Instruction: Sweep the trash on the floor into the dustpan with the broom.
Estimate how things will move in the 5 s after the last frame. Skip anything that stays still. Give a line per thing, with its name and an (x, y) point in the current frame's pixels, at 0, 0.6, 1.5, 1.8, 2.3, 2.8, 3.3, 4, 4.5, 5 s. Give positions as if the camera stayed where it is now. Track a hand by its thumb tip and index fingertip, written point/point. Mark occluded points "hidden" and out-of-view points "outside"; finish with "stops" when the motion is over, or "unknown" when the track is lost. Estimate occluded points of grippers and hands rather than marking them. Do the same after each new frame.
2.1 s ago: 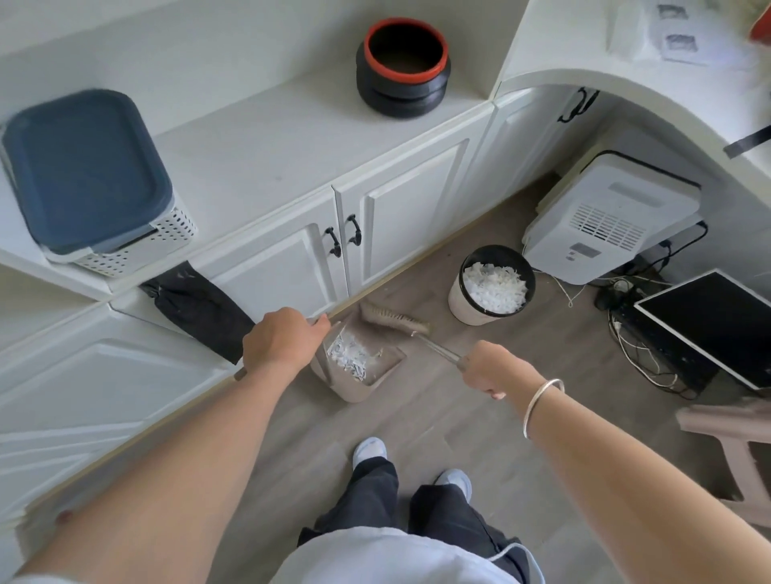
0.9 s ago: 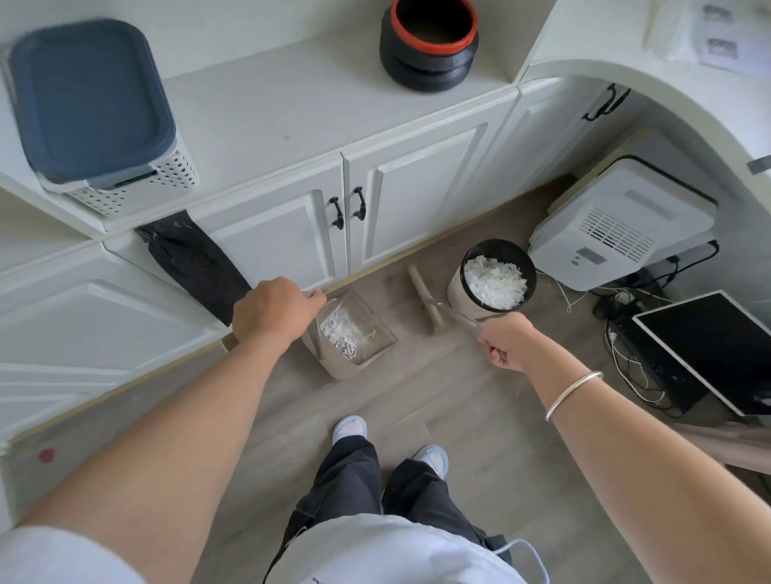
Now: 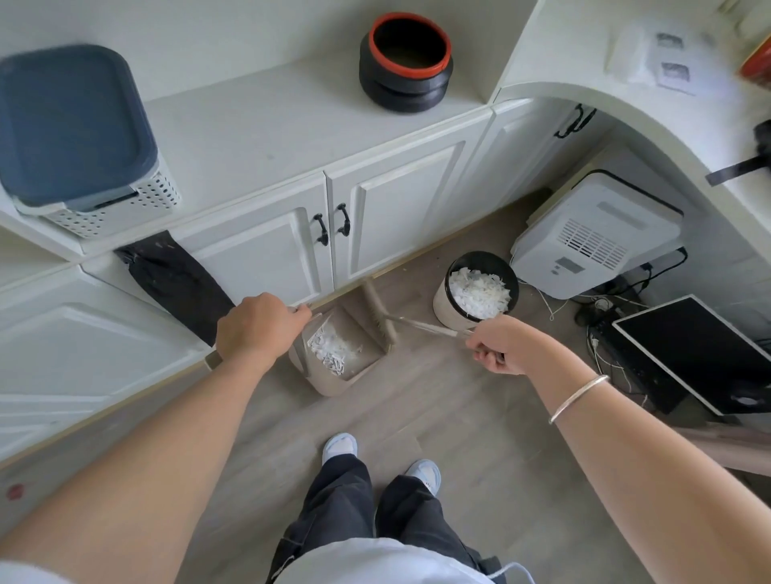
beige long-handled broom: (398, 319) (429, 275) (415, 262) (423, 266) (436, 260) (429, 289) (406, 278) (394, 319) (407, 290) (401, 305)
beige long-handled dustpan: (337, 349) (328, 334) (343, 326) (345, 325) (352, 322) (350, 328) (344, 332) (342, 357) (340, 355) (338, 347)
pile of white paper shreds: (329, 348) (322, 333) (337, 325) (341, 323) (347, 318) (345, 326) (339, 330) (335, 349) stops
left hand: (299, 303)/(276, 332) (296, 293)/(271, 322) (295, 287)/(270, 319) (295, 289)/(269, 319) (294, 288)/(267, 319) (296, 287)/(270, 319) (297, 297)/(272, 326) (303, 304)/(279, 334) (307, 313)/(283, 344) (305, 311)/(282, 340)
right hand: (473, 350)/(473, 346) (455, 298)/(446, 283) (464, 268)/(460, 270) (480, 306)/(482, 307) (468, 306)/(472, 317) (484, 324)/(484, 323) (442, 317)/(451, 335) (490, 329)/(483, 343) (470, 330)/(475, 343) (438, 359)/(432, 357)

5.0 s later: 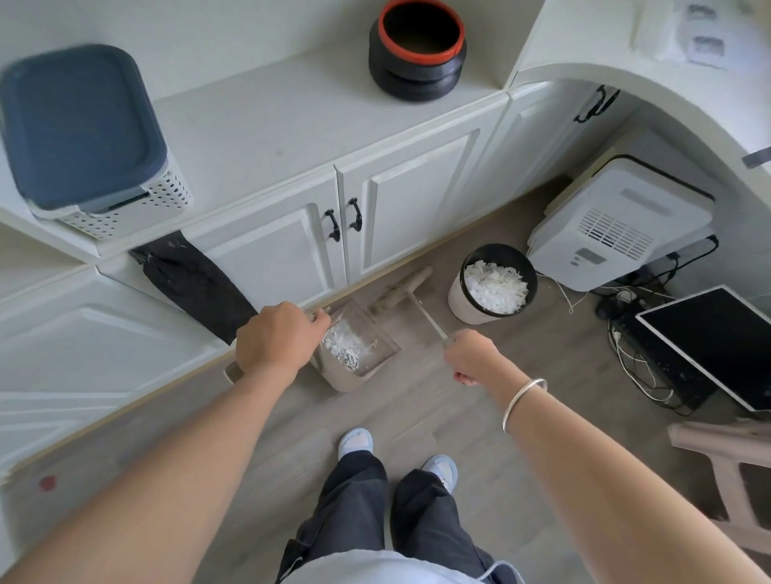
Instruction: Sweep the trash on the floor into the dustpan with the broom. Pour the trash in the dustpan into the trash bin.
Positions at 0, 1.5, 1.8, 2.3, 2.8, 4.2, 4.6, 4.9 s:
beige long-handled broom: (416, 301) (455, 357) (576, 413) (673, 524) outside outside outside outside
beige long-handled dustpan: (352, 346) (386, 392) (455, 422) (568, 453) (614, 507) outside outside outside
pile of white paper shreds: (345, 344) (375, 391) (447, 414) (560, 450) (608, 503) outside outside outside
left hand: (317, 309)/(295, 339) (355, 356)/(335, 372) (415, 385)/(398, 404) (522, 410)/(494, 438) (581, 474)/(531, 491) outside outside outside
right hand: (454, 356)/(448, 355) (520, 341)/(514, 350) (641, 392)/(623, 385) (724, 502)/(697, 482) outside/(701, 577) outside outside outside

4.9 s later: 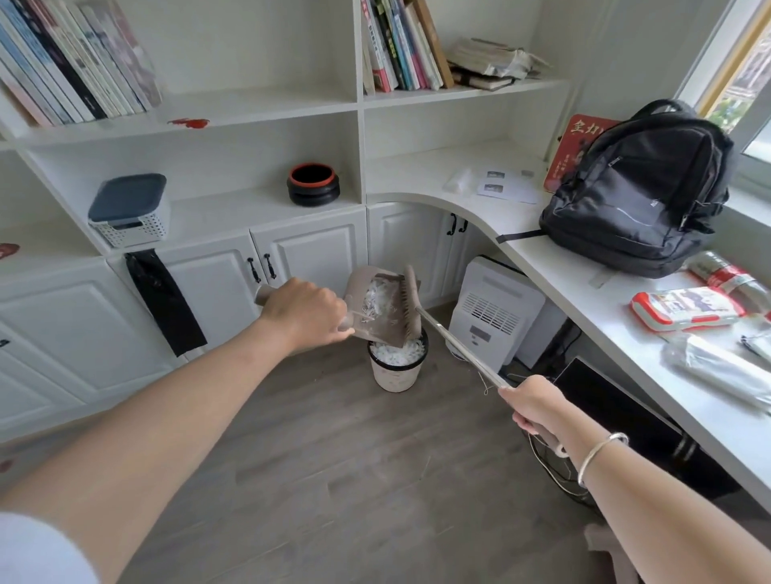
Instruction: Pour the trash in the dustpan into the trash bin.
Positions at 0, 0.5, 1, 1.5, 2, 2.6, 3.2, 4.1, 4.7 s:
beige long-handled broom: (440, 328) (472, 350) (450, 322) (420, 327) (434, 337) (435, 332) (441, 353) (444, 364) (417, 333)
beige long-handled dustpan: (379, 305) (373, 302) (379, 295) (351, 288) (366, 294) (378, 293) (374, 294) (378, 288) (376, 286)
pile of white paper shreds: (377, 297) (374, 297) (383, 295) (359, 293) (368, 298) (381, 307) (378, 327) (382, 342) (382, 342)
left hand: (354, 319)/(321, 318) (346, 316)/(323, 307) (306, 314)/(298, 309) (277, 291)/(286, 298) (289, 301)/(294, 307) (301, 292)/(303, 305) (294, 301)/(300, 307) (295, 296)/(301, 300) (298, 292)/(301, 295)
right hand: (506, 394)/(512, 412) (555, 414)/(557, 416) (516, 394)/(517, 403) (474, 402)/(471, 406) (501, 415)/(498, 421) (493, 410)/(489, 407) (516, 439)/(514, 439) (526, 437)/(519, 433) (491, 408)/(484, 404)

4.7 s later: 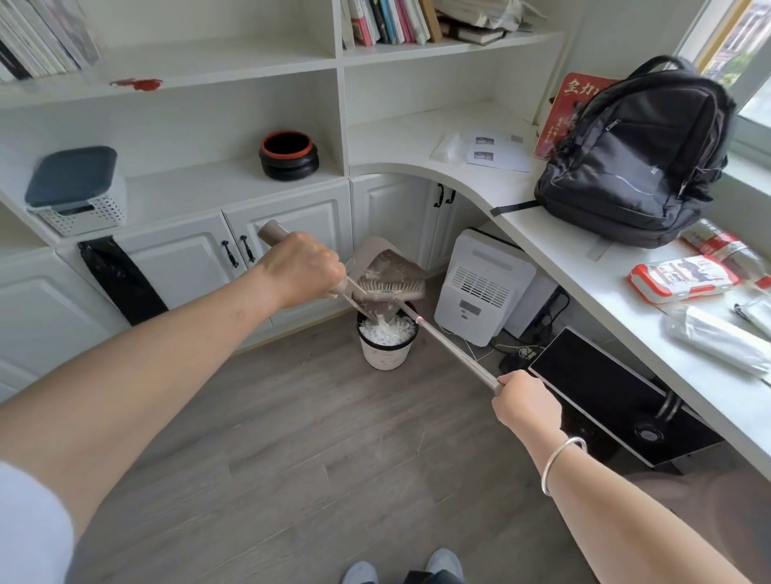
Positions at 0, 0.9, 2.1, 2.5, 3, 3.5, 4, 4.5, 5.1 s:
beige long-handled broom: (422, 321) (441, 325) (440, 312) (451, 340) (433, 336) (458, 362) (439, 337) (446, 361) (445, 336)
beige long-handled dustpan: (382, 277) (375, 270) (371, 283) (368, 280) (383, 274) (385, 277) (375, 279) (367, 284) (371, 277)
left hand: (293, 287)/(299, 292) (291, 271)/(295, 280) (281, 278)/(285, 288) (267, 286)/(280, 291) (280, 280)/(282, 284) (282, 275)/(290, 284) (317, 261)/(306, 281) (295, 267)/(293, 284) (295, 262)/(283, 276)
right hand: (505, 397)/(495, 392) (532, 407)/(528, 412) (537, 381)/(530, 387) (542, 391)/(544, 392) (526, 386)/(527, 385) (551, 405)/(556, 406) (548, 393)/(553, 406) (539, 399)/(545, 403) (532, 398)/(536, 401)

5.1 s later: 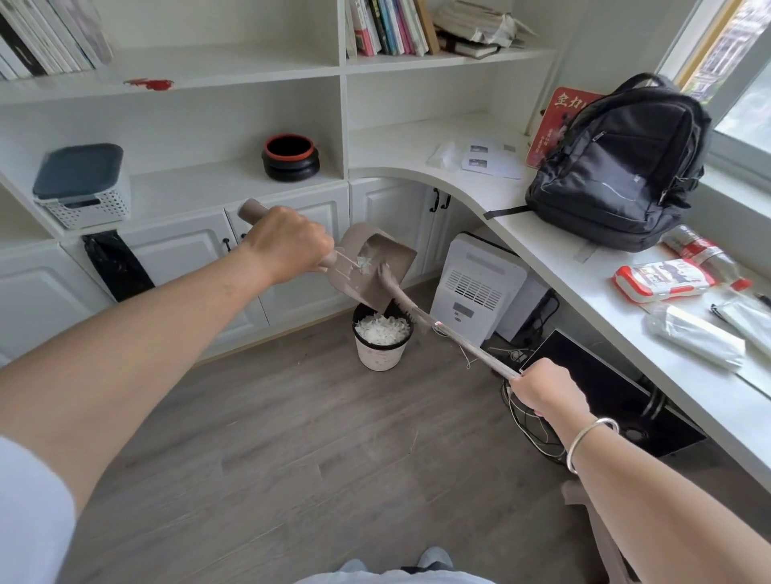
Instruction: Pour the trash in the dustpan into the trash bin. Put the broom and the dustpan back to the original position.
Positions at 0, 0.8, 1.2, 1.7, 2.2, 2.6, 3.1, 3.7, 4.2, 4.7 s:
beige long-handled broom: (440, 326) (433, 338) (433, 324) (429, 334) (392, 324) (331, 351) (229, 372) (180, 304) (191, 264) (189, 271)
beige long-handled dustpan: (372, 265) (377, 262) (363, 272) (347, 277) (291, 305) (255, 381) (199, 393) (178, 325) (189, 279) (179, 274)
left hand: (302, 249)/(291, 261) (307, 240)/(303, 255) (311, 250)/(295, 252) (300, 259)/(273, 248) (255, 267)/(223, 265) (187, 337)/(163, 351) (157, 345)/(119, 354) (158, 299)/(123, 296) (173, 257)/(145, 253) (175, 254)/(151, 254)
right hand: (521, 383)/(525, 387) (523, 390)/(523, 394) (531, 383)/(526, 390) (521, 378)/(524, 382) (485, 344)/(491, 336) (428, 357)/(442, 364) (266, 363)/(251, 368) (172, 277)/(179, 282) (189, 240)/(185, 244) (189, 251)/(193, 257)

